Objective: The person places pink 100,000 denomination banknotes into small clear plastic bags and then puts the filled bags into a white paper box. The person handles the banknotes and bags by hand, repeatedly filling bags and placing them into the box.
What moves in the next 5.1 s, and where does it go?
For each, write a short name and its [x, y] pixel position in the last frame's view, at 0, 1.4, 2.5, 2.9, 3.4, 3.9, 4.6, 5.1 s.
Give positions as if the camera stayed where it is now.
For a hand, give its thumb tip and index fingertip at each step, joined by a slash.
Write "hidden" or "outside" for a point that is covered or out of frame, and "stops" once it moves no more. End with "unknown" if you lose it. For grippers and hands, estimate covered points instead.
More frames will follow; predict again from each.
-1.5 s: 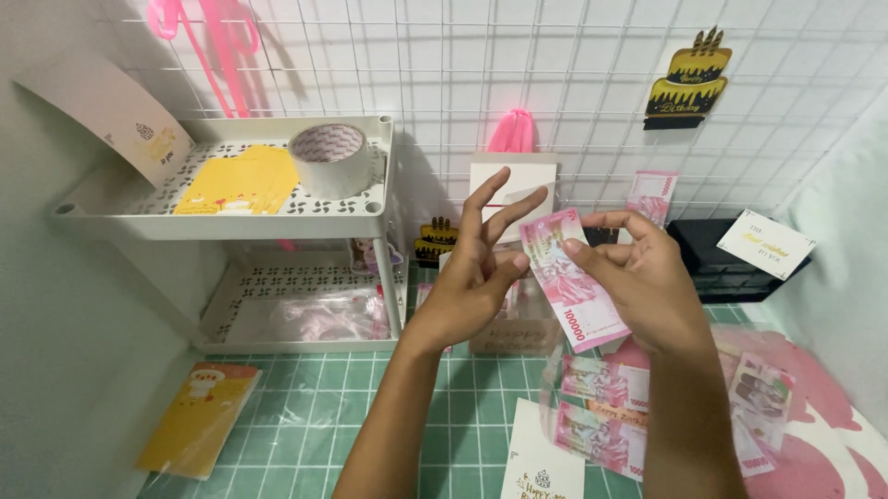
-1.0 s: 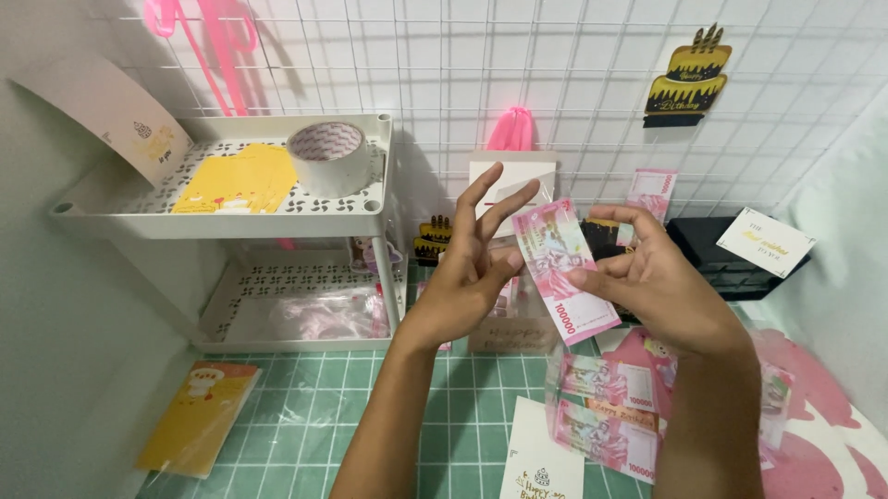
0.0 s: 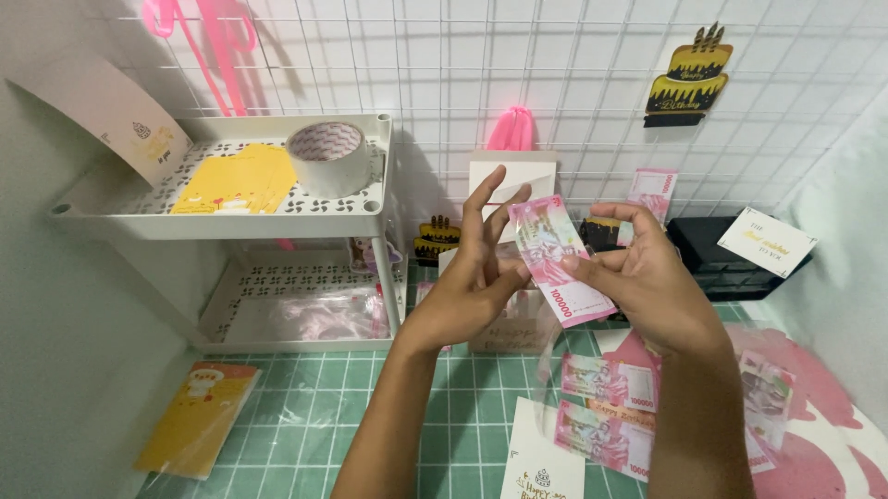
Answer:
pink 100,000 banknote: [559, 261] [554, 278] [541, 273] [535, 263] [528, 255] [529, 249] [519, 246] [514, 243]
strip of clear plastic bags: [549, 308] [552, 312] [543, 292] [539, 288] [536, 287] [534, 285] [538, 294] [542, 297]
left hand: [528, 273]/[499, 168] [494, 220]/[519, 267] [529, 265]/[477, 165] [527, 262]/[472, 165] [537, 271]/[487, 169] [541, 279]/[497, 175] [533, 279]/[488, 174] [529, 274]/[490, 185]
right hand: [577, 266]/[592, 212] [570, 284]/[563, 274] [573, 295]/[566, 235] [574, 305]/[571, 233] [567, 295]/[571, 233] [572, 295]/[573, 234] [574, 302]/[561, 286] [567, 286]/[561, 291]

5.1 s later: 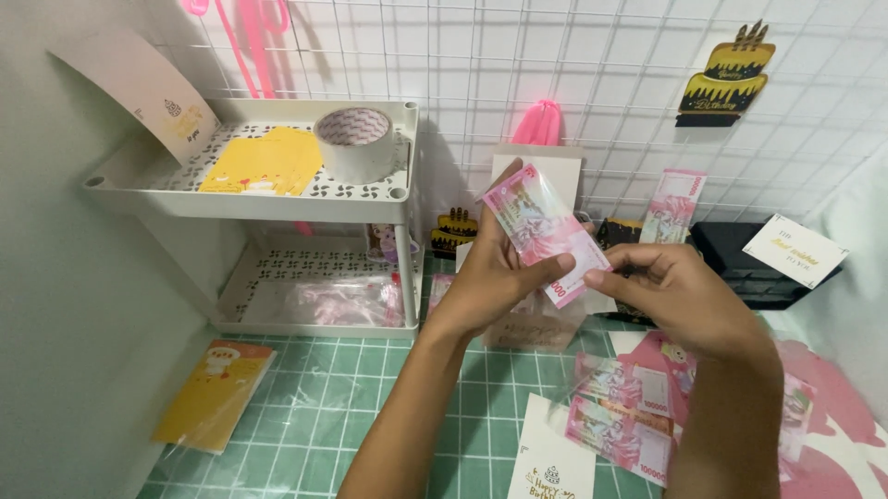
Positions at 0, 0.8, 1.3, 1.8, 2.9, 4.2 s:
left hand: [561, 266]/[525, 173] [551, 247]/[528, 188] [549, 248]/[526, 199] [529, 214]/[506, 160] [496, 204]/[505, 178] [505, 209]/[520, 166]
right hand: [597, 281]/[589, 286] [589, 288]/[576, 278] [600, 289]/[582, 279] [597, 267]/[589, 276] [596, 275]/[589, 267] [571, 294]/[560, 247]

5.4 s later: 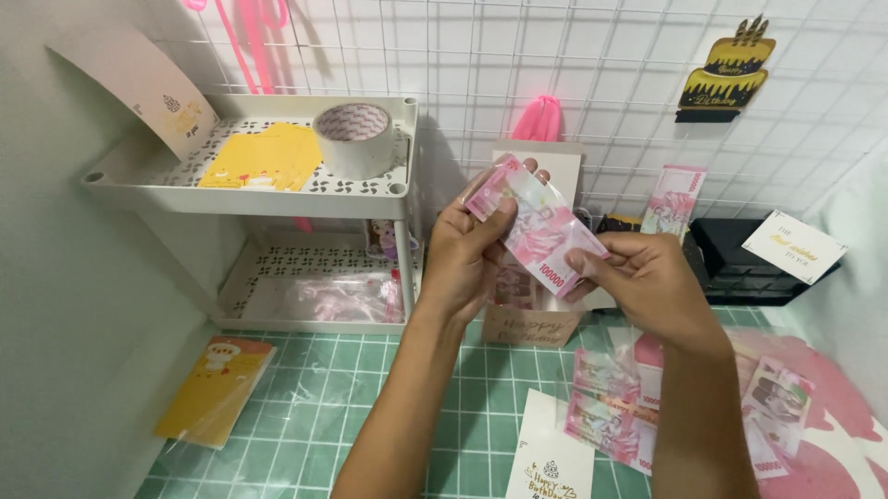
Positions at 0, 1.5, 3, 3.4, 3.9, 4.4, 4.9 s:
pink 100,000 banknote: [537, 227] [542, 238] [562, 259] [544, 268] [545, 264] [530, 261] [534, 256]
strip of clear plastic bags: [574, 295] [578, 302] [594, 301] [575, 307] [554, 318] [545, 320] [567, 325]
left hand: [509, 208]/[503, 169] [471, 183]/[519, 173] [518, 217]/[523, 290] [510, 258]/[503, 273] [540, 270]/[524, 307] [531, 275]/[538, 243] [504, 238]/[519, 257]
right hand: [573, 259]/[562, 257] [586, 310]/[564, 254] [615, 257]/[609, 216] [605, 249]/[600, 216] [581, 236]/[585, 205] [552, 285]/[561, 201] [578, 285]/[584, 189]

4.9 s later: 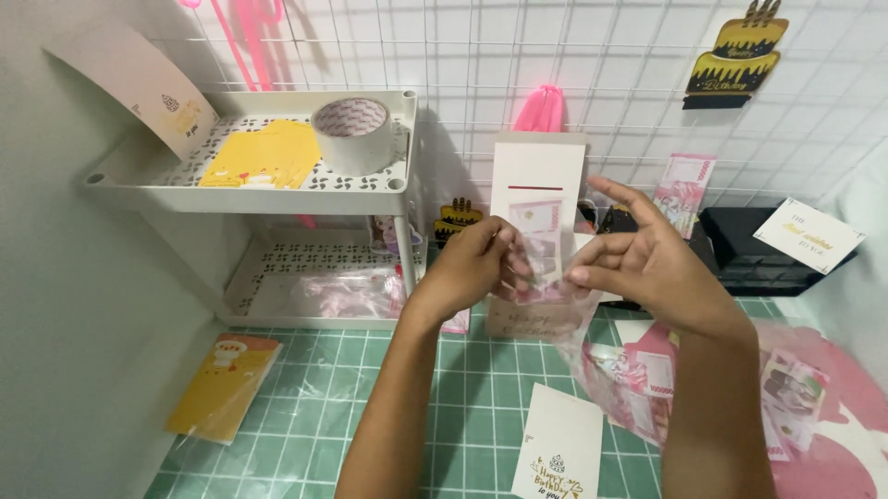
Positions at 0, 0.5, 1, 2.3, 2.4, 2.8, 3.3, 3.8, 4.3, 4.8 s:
pink 100,000 banknote: [631, 369] [631, 369] [631, 369] [631, 369] [631, 369] [640, 351] [669, 322] [642, 251] [602, 282] [591, 278]
strip of clear plastic bags: [572, 319] [574, 319] [574, 316] [578, 317] [579, 317] [575, 314] [555, 311] [568, 295] [564, 316] [565, 317]
left hand: [507, 232]/[522, 251] [524, 280]/[522, 234] [501, 265]/[493, 236] [561, 252]/[568, 209] [560, 256]/[567, 204] [552, 274]/[557, 192] [552, 232]/[558, 190] [553, 252]/[551, 175] [552, 264]/[550, 171] [547, 253]/[546, 165]
right hand: [582, 277]/[587, 181] [574, 265]/[579, 176] [579, 257]/[579, 186] [653, 315]/[642, 315] [627, 348]/[622, 333] [613, 362]/[620, 339] [676, 309]/[671, 311] [665, 258]/[662, 191] [614, 271]/[605, 246] [602, 257]/[617, 236]

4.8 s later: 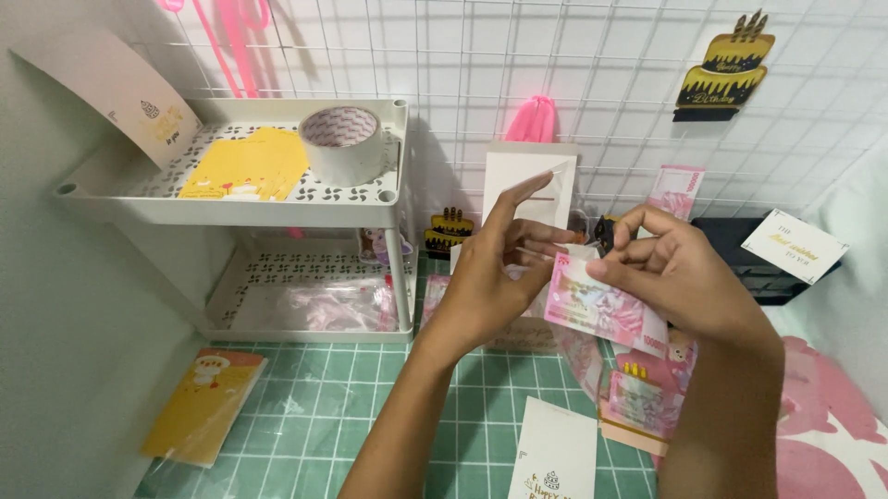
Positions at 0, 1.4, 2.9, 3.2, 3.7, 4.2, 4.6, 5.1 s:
pink 100,000 banknote: [606, 305] [612, 270] [597, 263] [593, 264] [581, 262] [587, 264] [593, 265] [593, 261]
strip of clear plastic bags: [566, 333] [579, 320] [580, 319] [584, 323] stops
left hand: [548, 267]/[548, 178] [567, 270]/[557, 173] [559, 275]/[533, 183] [563, 277]/[535, 183] [559, 278]/[509, 177] [560, 280]/[506, 175] [566, 283]/[513, 175] [569, 283]/[514, 175]
right hand: [602, 271]/[617, 249] [595, 237]/[628, 228] [601, 252]/[625, 206] [604, 251]/[630, 205] [595, 247]/[625, 206] [634, 263]/[669, 204] [622, 271]/[639, 218] [620, 269]/[639, 218]

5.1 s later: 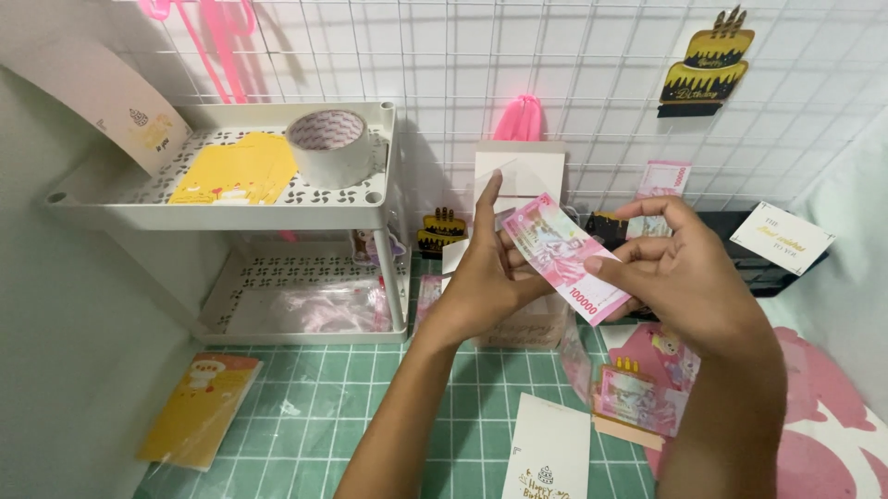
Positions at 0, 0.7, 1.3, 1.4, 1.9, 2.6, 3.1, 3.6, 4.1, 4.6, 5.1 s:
pink 100,000 banknote: [566, 259] [559, 244] [555, 238] [555, 237] [551, 232] [561, 257] [552, 263] [546, 255] [540, 247] stops
strip of clear plastic bags: [569, 323] [568, 316] [565, 313] [566, 313] [565, 309] [563, 321] [556, 324] [560, 318] [562, 311] [566, 307] [570, 304]
left hand: [552, 282]/[495, 177] [561, 287]/[501, 176] [559, 289]/[501, 177] [557, 289]/[497, 174] [563, 292]/[514, 172] [512, 214]/[531, 211] [512, 221]/[510, 180] [522, 234]/[510, 181] [515, 230]/[506, 182] [515, 231]/[501, 177] [505, 230]/[495, 181]
right hand: [600, 267]/[619, 216] [591, 254]/[615, 217] [594, 254]/[617, 220] [597, 259]/[616, 222] [580, 258]/[591, 215] [587, 274]/[580, 274] [579, 296]/[566, 281] [584, 295]/[568, 278] [580, 298]/[565, 274] [576, 275]/[561, 263] [577, 260]/[568, 254]

